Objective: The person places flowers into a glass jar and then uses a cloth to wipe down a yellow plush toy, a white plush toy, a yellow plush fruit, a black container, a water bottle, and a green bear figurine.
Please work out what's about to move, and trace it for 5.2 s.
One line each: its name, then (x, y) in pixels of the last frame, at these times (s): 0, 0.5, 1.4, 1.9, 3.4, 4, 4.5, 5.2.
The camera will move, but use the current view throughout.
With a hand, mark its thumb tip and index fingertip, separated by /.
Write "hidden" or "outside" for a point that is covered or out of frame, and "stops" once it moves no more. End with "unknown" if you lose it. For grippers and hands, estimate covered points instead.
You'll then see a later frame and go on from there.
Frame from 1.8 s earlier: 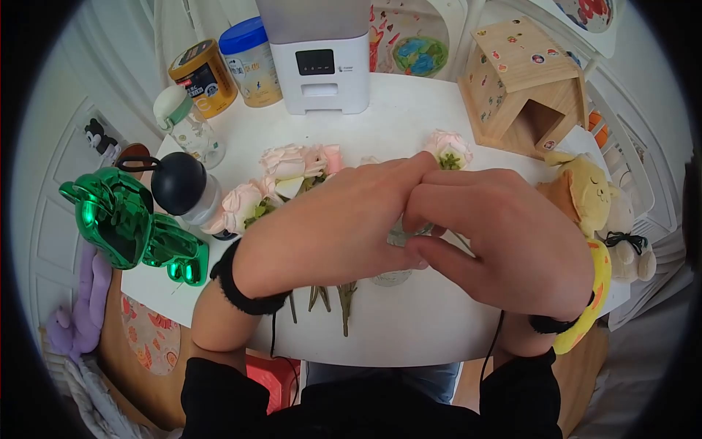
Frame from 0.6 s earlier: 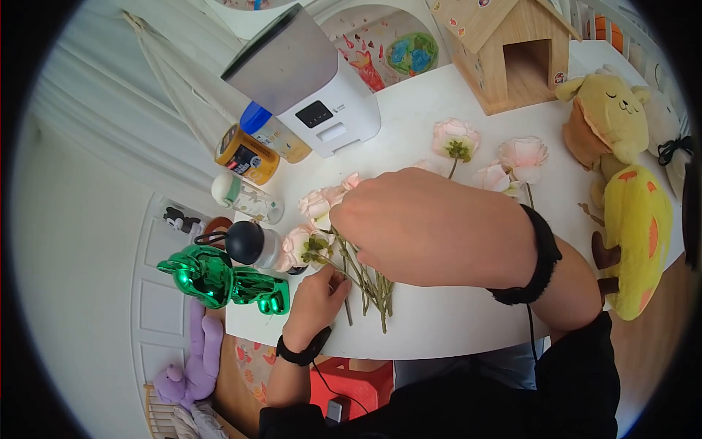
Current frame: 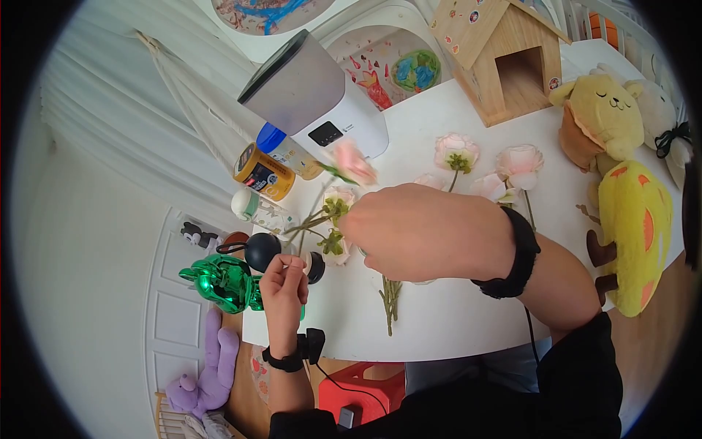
pink rose with dark green leaves: (353, 164) (335, 42) (349, 100) (348, 143) (304, 165) stops
open pink rose with yellow center: (336, 244) (331, 251) hidden hidden hidden (257, 107) (306, 95) (267, 111)
ruffled pink rose with bud: (338, 204) hidden hidden hidden (346, 145) (216, 71) (328, 39) (321, 33)
pale pink rose with bud: hidden hidden hidden hidden (334, 204) (319, 44) (381, 82) (360, 91)
left hand: (298, 259)/(303, 267) (294, 247)/(294, 246) (351, 203)/(345, 194) (322, 202)/(315, 188) (283, 181)/(281, 172) (269, 223)/(252, 217) (294, 211)/(280, 215) (277, 214)/(272, 224)
right hand: (380, 254)/(389, 242) (264, 197)/(299, 198) (303, 172)/(302, 148) (304, 180)/(309, 107) (336, 147)/(321, 82) (268, 170)/(267, 172) (307, 135)/(290, 164) (299, 135)/(287, 141)

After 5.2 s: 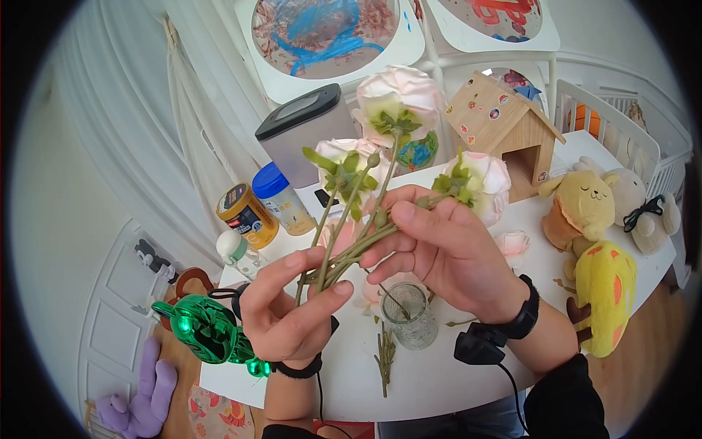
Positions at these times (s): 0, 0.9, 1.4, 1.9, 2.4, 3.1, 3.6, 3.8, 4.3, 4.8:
open pink rose with yellow center: (349, 167) (344, 268) (343, 297) (344, 300) (348, 306) hidden hidden hidden hidden hidden
ruffled pink rose with bud: (397, 104) (450, 107) (404, 83) (380, 89) (408, 119) (221, 177) (243, 233) (264, 256) (303, 260) (314, 277)
pale pink rose with bud: (475, 187) (535, 172) (504, 123) (491, 131) (506, 147) (431, 198) (443, 200) (432, 195) (406, 214) (409, 264)
left hand: (333, 276)/(342, 286) (302, 239)/(308, 227) (324, 289)/(335, 284) (389, 314)/(389, 270) (326, 253)/(341, 248) (353, 304)/(338, 278) (374, 295)/(364, 284) (377, 288)/(368, 284) (395, 297)/(384, 294) (401, 305)/(370, 287)
right hand: (408, 207)/(383, 208) (459, 164)/(437, 170) (458, 197)/(446, 170) (442, 255)/(437, 204) (411, 202)/(404, 202) (388, 271)/(401, 260) (422, 295)/(427, 254) (428, 298)/(424, 257) (405, 231)/(405, 210) (391, 253)/(389, 219)

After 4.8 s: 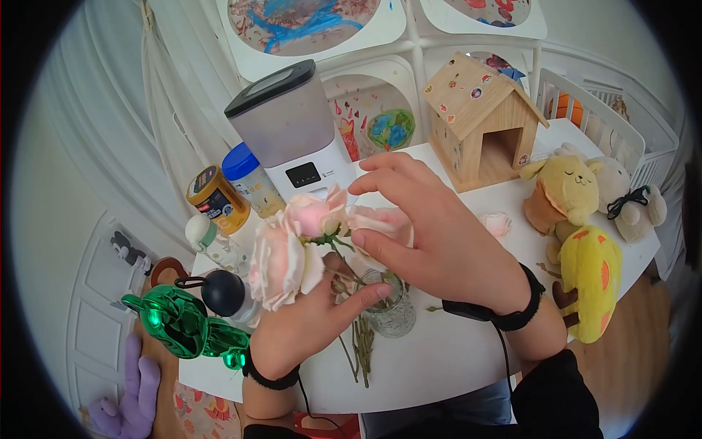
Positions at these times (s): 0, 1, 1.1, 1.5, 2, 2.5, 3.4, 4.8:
pink rose with dark green leaves: (317, 213) (317, 213) (317, 213) (317, 213) (317, 213) (315, 207) (312, 193) (311, 218)
open pink rose with yellow center: hidden hidden hidden (97, 266) (558, 97) (433, 175) (367, 134) (537, 104)
ruffled pink rose with bud: (283, 261) hidden hidden hidden (453, 290) (351, 251) (251, 241) (296, 282)
pale pink rose with bud: (381, 227) (381, 227) (381, 227) (381, 227) (381, 227) (381, 227) (381, 227) (367, 214)
left hand: (380, 290)/(345, 271) (347, 341)/(339, 353) (340, 340)/(337, 349) (251, 386)/(256, 373) (358, 336)/(339, 332) (298, 254)/(305, 224) (336, 231)/(342, 219) (384, 264)/(386, 225)
right hand: (368, 232)/(365, 194) (376, 324)/(364, 307) (381, 331)/(373, 315) (387, 313)/(380, 271) (473, 163)/(460, 167) (409, 249)/(411, 238) (373, 195)/(370, 196) (495, 145)/(447, 157)

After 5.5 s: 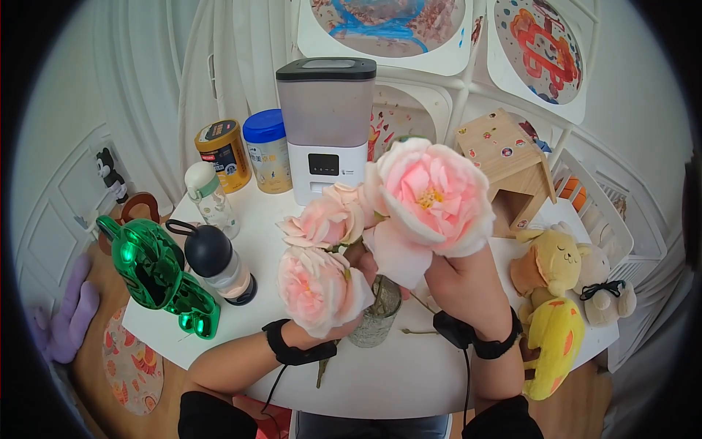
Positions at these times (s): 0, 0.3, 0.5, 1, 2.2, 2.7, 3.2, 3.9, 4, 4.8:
clear textured glass jar: (373, 315) (373, 315) (373, 315) (371, 316) (279, 263) (302, 271) (342, 292) (344, 290) (344, 288) (347, 285)
pink rose with dark green leaves: (322, 221) (324, 227) (323, 228) (335, 227) hidden (208, 210) (275, 203) (286, 199) (285, 199) (300, 205)
open pink rose with yellow center: (429, 203) (415, 203) (413, 206) (398, 227) (215, 110) (281, 133) (339, 176) (342, 182) stops
ruffled pink rose with bud: (320, 290) (329, 299) (333, 301) (380, 294) (244, 258) (241, 271) (310, 264) (321, 255) (323, 253) (357, 257)
pale pink rose with thick stem: hidden hidden hidden hidden (346, 283) (368, 233) (421, 172) (392, 126) (380, 134) (410, 137)
pink rose with drooping petals: hidden hidden hidden hidden (372, 276) (341, 248) (383, 264) hidden hidden hidden
left hand: (374, 267)/(381, 246) (373, 264)/(368, 254) (401, 268)/(395, 269) (370, 270)/(369, 249) (235, 182)/(245, 217) (284, 200)/(286, 228) (337, 225)/(339, 245) (340, 234)/(347, 230) (339, 243)/(348, 230) (338, 227)/(350, 237)
right hand: (417, 241)/(408, 245) (398, 270)/(396, 226) (429, 266)/(459, 162) (432, 243)/(427, 230) (327, 341)/(337, 328) (381, 276)/(383, 257) (421, 240)/(414, 251) (396, 203)/(383, 219) (400, 207)/(389, 224) (413, 207)/(402, 216)

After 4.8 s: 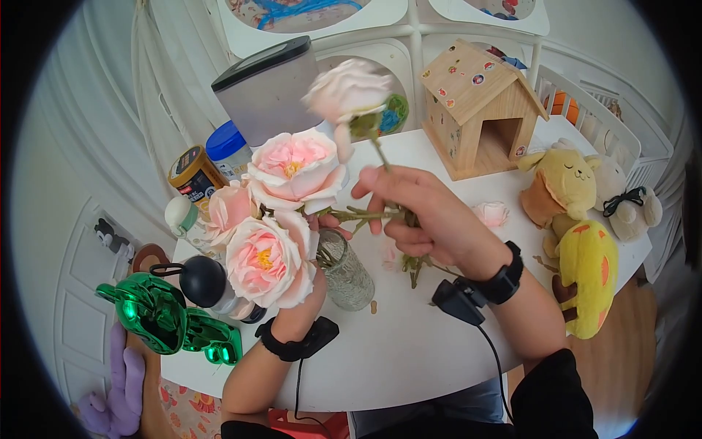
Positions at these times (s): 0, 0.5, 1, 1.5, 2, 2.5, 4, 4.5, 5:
clear textured glass jar: (344, 272) (348, 274) (356, 276) (349, 284) (349, 289) (347, 280) (362, 282) (365, 299) (368, 286)
pink rose with dark green leaves: (228, 213) (217, 235) (221, 220) (218, 216) (218, 218) (222, 209) (233, 208) (221, 207) (230, 214)
open pink rose with yellow center: (295, 170) (276, 188) (280, 185) (278, 193) (270, 192) (276, 189) (293, 185) (254, 184) (294, 200)
ruffled pink rose with bud: (270, 260) (271, 277) (265, 268) (259, 271) (258, 273) (259, 267) (274, 259) (255, 267) (281, 277)
pale pink rose with thick stem: (349, 93) (368, 103) (479, 50) (346, 123) (350, 155) (358, 171) (335, 153) (322, 149) (309, 146)
pink rose with drooping petals: hidden (345, 224) (402, 223) (442, 200) (442, 200) (442, 200) (612, 145) (405, 213) (409, 169)
left hand: (305, 217)/(325, 222) (317, 249)/(318, 234) (312, 221)/(335, 234) (283, 231)/(305, 214) (317, 245)/(300, 210) (307, 263)/(297, 225) (336, 225)/(351, 221) (314, 255)/(313, 231) (359, 239)/(358, 227)
right hand: (376, 169)/(370, 182) (387, 182)/(395, 186) (448, 111)/(418, 144) (344, 233)/(351, 225) (335, 243)/(345, 226) (346, 216)/(339, 206) (557, 128)/(530, 101) (371, 254)/(364, 217) (373, 222)/(365, 176)

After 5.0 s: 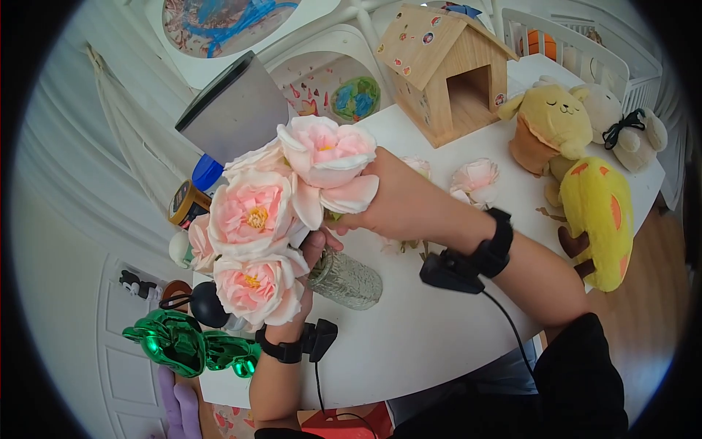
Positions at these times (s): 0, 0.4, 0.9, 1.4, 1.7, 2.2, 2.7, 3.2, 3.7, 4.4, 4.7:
open pink rose with yellow center: (254, 215) (252, 223) (245, 228) (240, 227) (251, 222) (283, 213) (274, 213) (269, 217) (283, 207) (270, 212) (270, 214)
ruffled pink rose with bud: (259, 288) (259, 291) (256, 296) (256, 297) (257, 294) (280, 288) (276, 289) (271, 292) (282, 284) (272, 291) (272, 292)
pale pink rose with thick stem: (258, 160) (252, 166) (245, 169) (261, 162) (250, 162) (271, 159) (263, 159) (259, 163) (263, 164) (251, 167) (253, 164)
pink rose with drooping petals: (328, 159) (325, 162) (324, 178) (339, 204) (333, 175) (349, 171) (342, 170) (338, 175) (328, 174) (318, 165) (304, 159)
pale pink rose with short stem: (407, 180) (407, 180) (407, 180) (407, 180) (407, 180) (409, 164) (436, 49) hidden hidden (332, 194) hidden
pale pink rose with long branched stem: (398, 229) (398, 229) (398, 229) (398, 229) (398, 229) (398, 229) (398, 229) (395, 231) (438, 63) (330, 254) (346, 192)
left hand: (324, 237)/(324, 224) (309, 236)/(311, 228) (314, 244)/(313, 233) (314, 246)/(317, 233) (317, 259)/(322, 245) (328, 265)/(317, 243) (290, 246)/(310, 230) (272, 253)/(295, 234) (277, 250)/(291, 225) (308, 260)/(300, 231) (293, 261)/(286, 242)
right hand: (323, 219)/(309, 175) (337, 189)/(322, 148) (355, 146)/(333, 109) (449, 113)/(428, 87) (414, 74)/(392, 65) (402, 180)/(404, 161) (440, 66)/(442, 36) (396, 215)/(389, 212) (415, 54)/(422, 59) (322, 267)/(314, 263) (331, 224)/(322, 171)

